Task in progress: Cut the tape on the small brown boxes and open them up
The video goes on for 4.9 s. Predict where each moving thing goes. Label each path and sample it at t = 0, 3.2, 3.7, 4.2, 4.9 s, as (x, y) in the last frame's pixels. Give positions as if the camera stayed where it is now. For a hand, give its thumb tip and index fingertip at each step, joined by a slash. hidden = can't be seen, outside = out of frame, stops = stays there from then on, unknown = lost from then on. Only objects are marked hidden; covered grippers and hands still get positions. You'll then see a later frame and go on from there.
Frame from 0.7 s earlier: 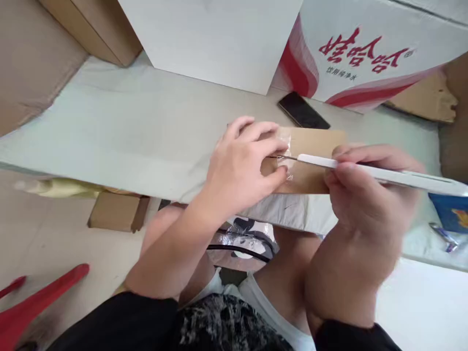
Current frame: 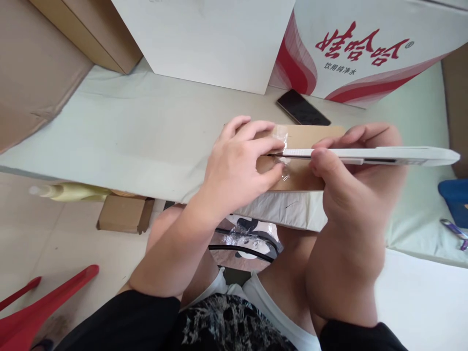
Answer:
small brown cardboard box: (296, 158) (292, 128) (289, 147) (299, 140) (275, 134)
white utility knife: (369, 155) hidden hidden hidden (408, 163)
right hand: (311, 149)/(345, 147) (362, 147)/(331, 158) (344, 144)/(321, 143) (376, 143)/(331, 136) (273, 193)/(269, 186)

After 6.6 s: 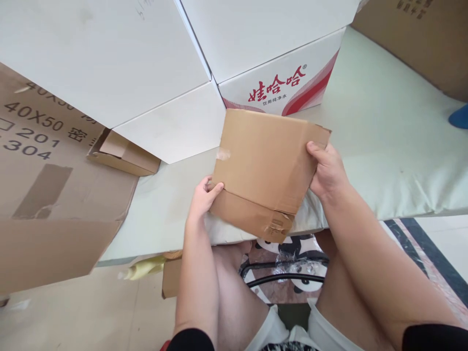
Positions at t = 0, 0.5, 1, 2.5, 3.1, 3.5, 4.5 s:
small brown cardboard box: (265, 174) (238, 161) (218, 144) (351, 59) stops
small brown cardboard box: (124, 155) (124, 155) (124, 155) (124, 155) (128, 154) (136, 161) (236, 180)
left hand: (223, 182)/(220, 179) (209, 182)/(210, 173) (205, 175)/(205, 170) (191, 179)/(193, 178) (150, 198)/(155, 198) (108, 225)/(111, 226) (188, 168)/(180, 165)
right hand: (303, 143)/(302, 139) (313, 135)/(302, 137) (266, 170)/(264, 163) (304, 135)/(311, 127) (128, 170)/(128, 169) (122, 181)/(121, 182) (248, 186)/(255, 179)

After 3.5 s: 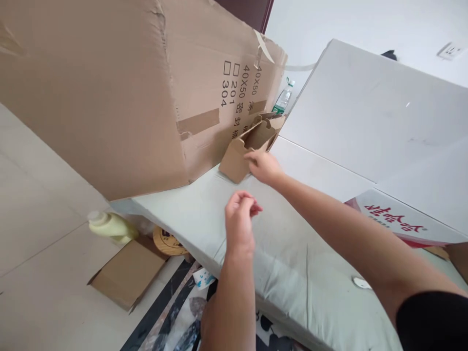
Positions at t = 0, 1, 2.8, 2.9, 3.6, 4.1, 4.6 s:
small brown cardboard box: (247, 152) (338, 254) (382, 277) (361, 265) (357, 270) (388, 300) (385, 294)
white utility knife: (363, 283) (363, 283) (363, 283) (363, 283) (362, 276) outside (432, 328)
left hand: (253, 201)/(249, 201) (355, 226)/(338, 212) unknown
right hand: (253, 165)/(243, 162) (390, 288)/(407, 290) outside/(417, 327) outside (392, 290)/(376, 279) outside (442, 304)/(424, 286)

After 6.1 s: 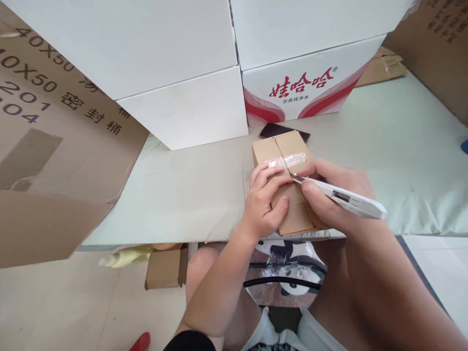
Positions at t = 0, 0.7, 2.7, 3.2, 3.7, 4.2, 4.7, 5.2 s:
small brown cardboard box: (287, 182) (295, 183) hidden hidden (225, 154) (263, 161) (263, 171) (261, 185)
white utility knife: (341, 196) (412, 184) hidden hidden (314, 161) stops
right hand: (304, 183)/(299, 183) (437, 153)/(389, 155) unknown

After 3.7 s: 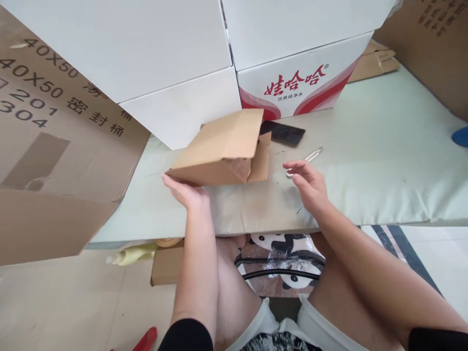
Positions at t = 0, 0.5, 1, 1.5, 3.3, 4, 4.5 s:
small brown cardboard box: (223, 151) (258, 157) (259, 166) (257, 179) (241, 171) (246, 159) outside
left hand: (160, 174)/(173, 159) (217, 176)/(215, 189) (230, 184)/(226, 190) unknown
right hand: (290, 173)/(286, 167) (280, 182)/(286, 148) (290, 165)/(296, 152) (296, 169)/(289, 169) (286, 170)/(279, 163) (268, 195)/(268, 197) (422, 208)/(436, 213)

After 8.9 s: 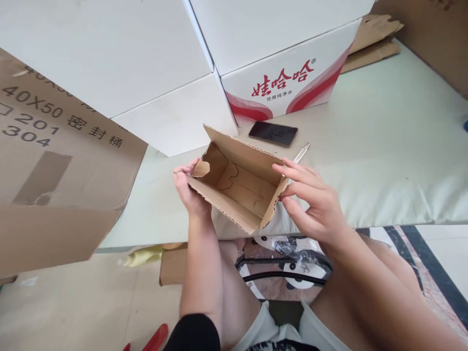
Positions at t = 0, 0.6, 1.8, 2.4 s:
small brown cardboard box: (238, 181) (238, 176) (239, 181) (224, 153)
left hand: (182, 168)/(193, 171) (201, 164)/(198, 161) (211, 168)/(213, 160) (202, 165)/(226, 171)
right hand: (286, 197)/(283, 206) (273, 194)/(266, 196) (280, 191)/(275, 166) (263, 211)/(254, 177)

